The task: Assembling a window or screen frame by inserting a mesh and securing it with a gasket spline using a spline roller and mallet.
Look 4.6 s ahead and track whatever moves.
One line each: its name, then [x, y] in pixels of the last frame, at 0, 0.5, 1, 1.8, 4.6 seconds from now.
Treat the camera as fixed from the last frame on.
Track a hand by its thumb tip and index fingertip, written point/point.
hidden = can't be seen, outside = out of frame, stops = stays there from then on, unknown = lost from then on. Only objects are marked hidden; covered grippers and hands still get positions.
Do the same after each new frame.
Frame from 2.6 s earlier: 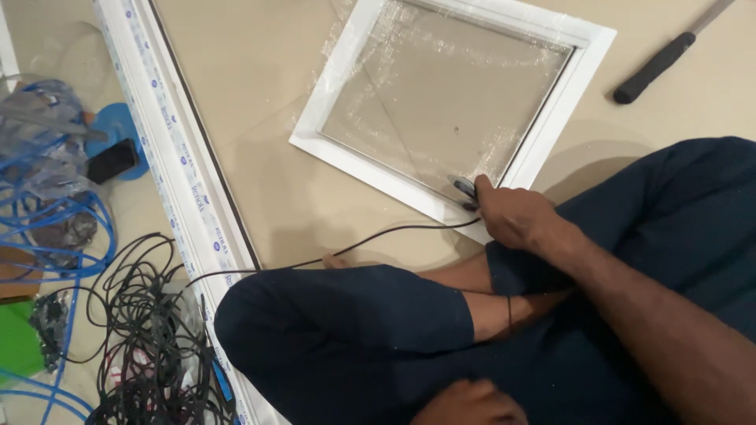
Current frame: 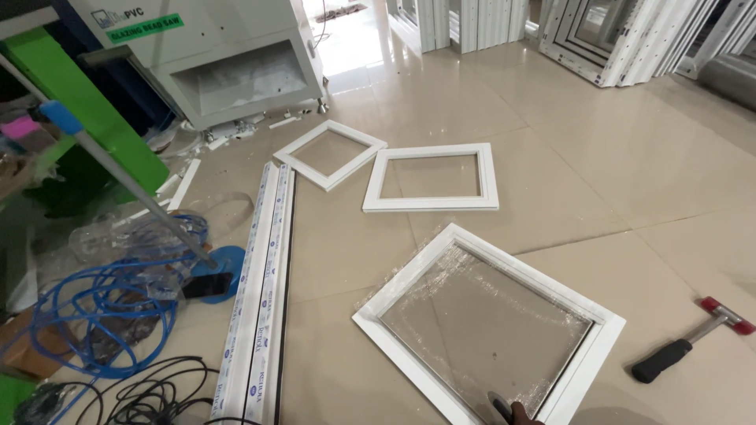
black rubber gasket spline: [230, 419] [230, 419] [230, 419] [384, 394] hidden

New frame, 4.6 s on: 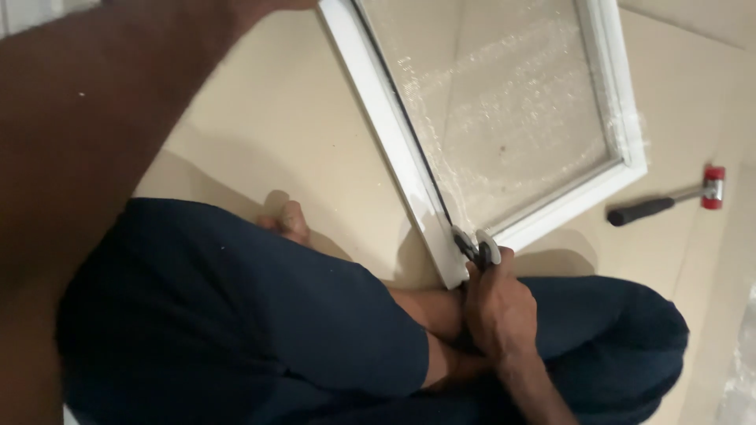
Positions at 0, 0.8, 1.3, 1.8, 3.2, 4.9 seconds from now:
black spline roller: [477, 251] [468, 177] [464, 185] [469, 181] [417, 38] [471, 219]
black rubber gasket spline: hidden hidden [395, 75] [388, 74] [358, 19] [127, 52]
right hand: [471, 258]/[504, 244] [464, 204]/[505, 173] [458, 208]/[498, 177] [456, 200]/[502, 163] [416, 70]/[452, 29] [468, 239]/[503, 201]

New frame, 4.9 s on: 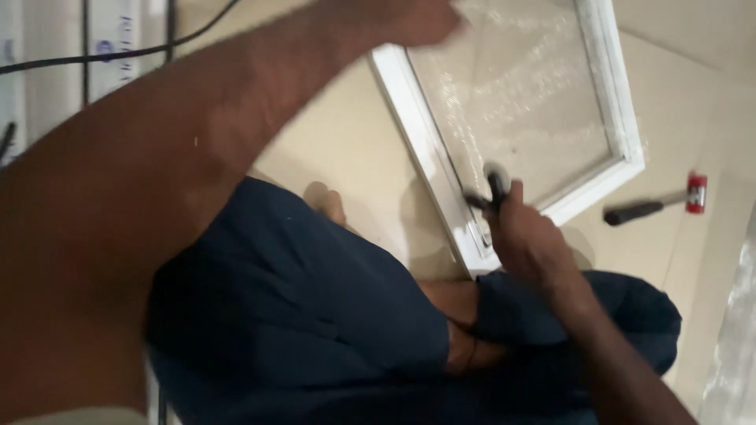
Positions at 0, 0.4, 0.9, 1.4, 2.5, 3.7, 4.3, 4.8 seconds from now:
black spline roller: [491, 196] [496, 220] [501, 248] outside hidden hidden hidden hidden
blue-handled scissors: hidden hidden hidden outside [613, 392] [556, 303] [553, 292] [554, 281]
right hand: [490, 214]/[521, 180] [498, 256]/[509, 251] [503, 261]/[515, 243] [733, 362]/[728, 364] [612, 398]/[620, 374] [552, 340]/[568, 296] [555, 335]/[566, 291] [565, 316]/[564, 277]

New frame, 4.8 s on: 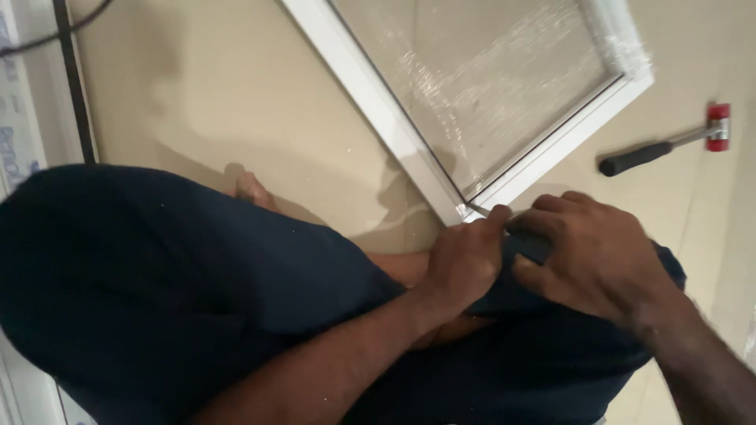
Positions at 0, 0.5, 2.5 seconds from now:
black rubber gasket spline: [92, 15] [92, 15] outside
left hand: [497, 232]/[507, 218] [514, 243]/[519, 217] outside
right hand: [526, 269]/[524, 227] [536, 290]/[531, 230] unknown

